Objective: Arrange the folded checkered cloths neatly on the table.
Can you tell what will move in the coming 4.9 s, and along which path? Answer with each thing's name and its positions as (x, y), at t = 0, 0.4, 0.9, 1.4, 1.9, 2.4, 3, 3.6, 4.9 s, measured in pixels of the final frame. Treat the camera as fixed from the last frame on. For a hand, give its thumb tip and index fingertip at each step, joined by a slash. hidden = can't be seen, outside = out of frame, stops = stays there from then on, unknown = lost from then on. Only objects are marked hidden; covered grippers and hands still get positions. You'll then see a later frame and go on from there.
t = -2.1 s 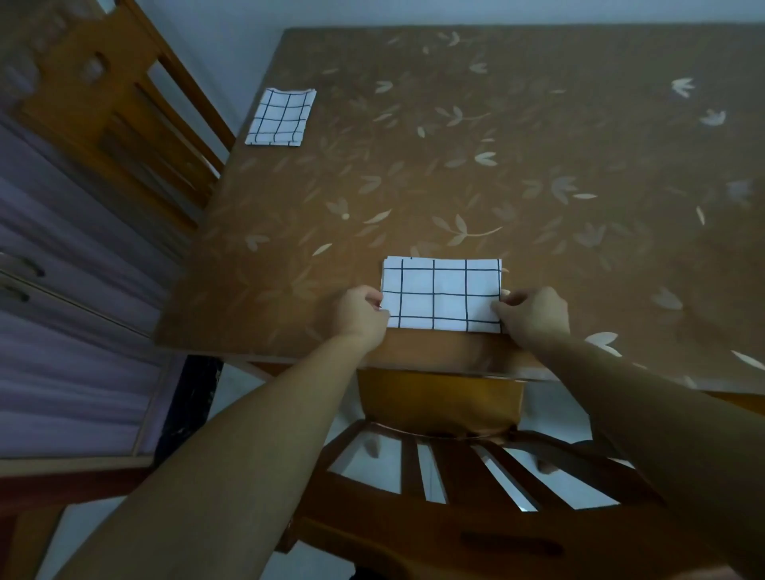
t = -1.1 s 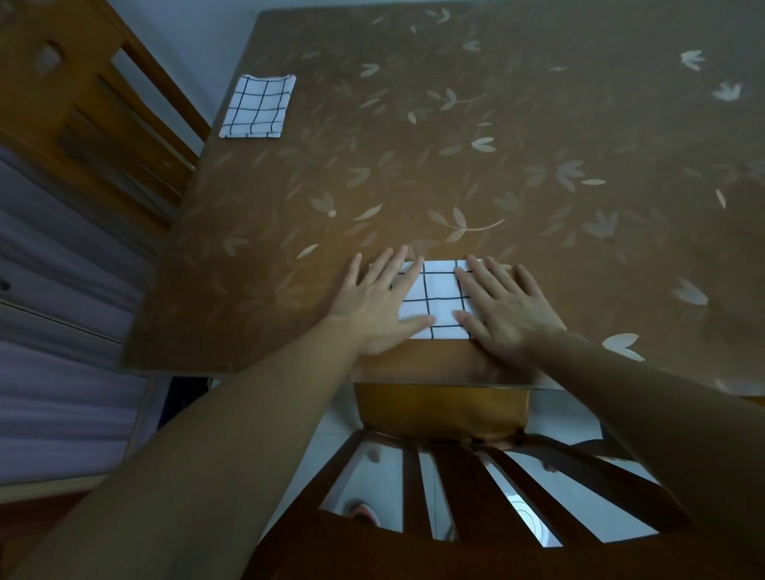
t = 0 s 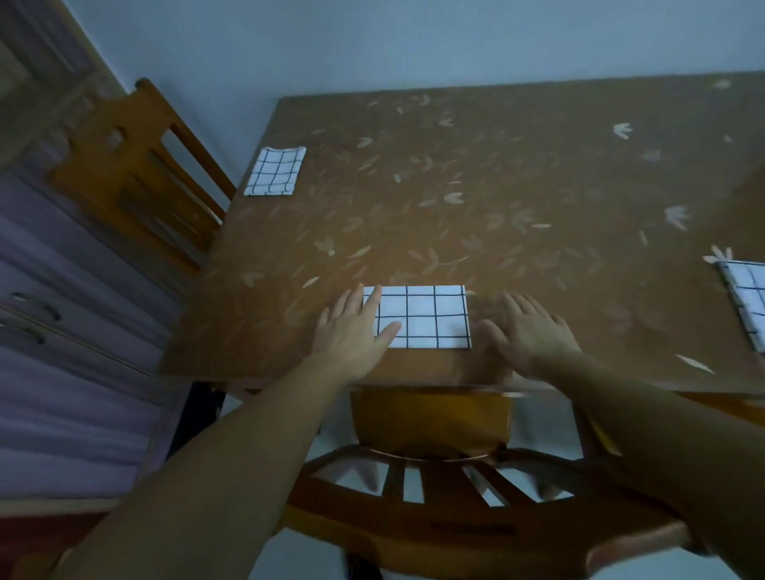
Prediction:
folded white checkered cloth: (749, 299) (749, 299) (749, 299) (749, 299) (749, 299) (749, 299) outside outside outside
left hand: (397, 320)/(377, 283) (427, 365)/(398, 344) (544, 508)/(498, 450) outside outside outside (743, 315)/(738, 315) outside/(739, 303) outside/(742, 297)
right hand: (483, 319)/(502, 290) (570, 322)/(572, 338) outside outside outside outside outside outside outside

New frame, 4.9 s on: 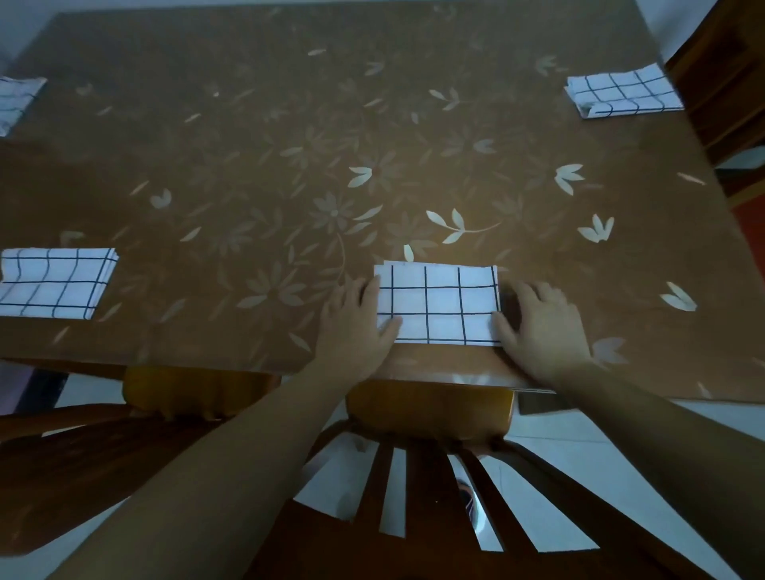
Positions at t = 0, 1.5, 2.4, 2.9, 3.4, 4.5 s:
left hand: (399, 311)/(378, 271) (405, 325)/(392, 277) outside/(713, 342) outside outside (665, 59)/(629, 69)
right hand: (497, 308)/(508, 286) (508, 323)/(524, 285) outside outside outside (673, 32)/(644, 37)

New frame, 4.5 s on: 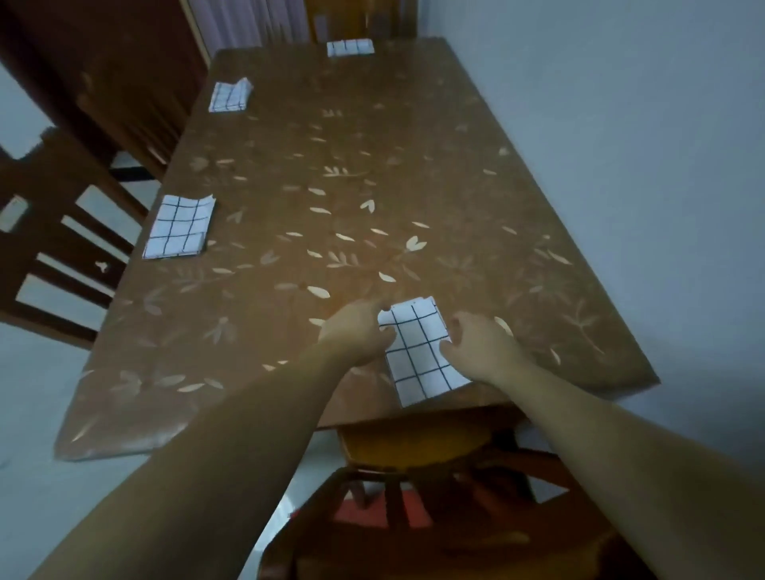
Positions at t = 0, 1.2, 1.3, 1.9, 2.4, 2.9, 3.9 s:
left hand: (390, 325)/(388, 305) (395, 358)/(383, 348) (394, 354)/(385, 340) (399, 343)/(399, 327) (428, 350)/(424, 313) (421, 350)/(410, 311) (379, 379)/(369, 370)
right hand: (442, 338)/(451, 325) (462, 344)/(466, 328) (461, 332)/(470, 326) (477, 342)/(470, 326) (458, 339)/(449, 312) (443, 343)/(448, 309) (483, 371)/(483, 368)

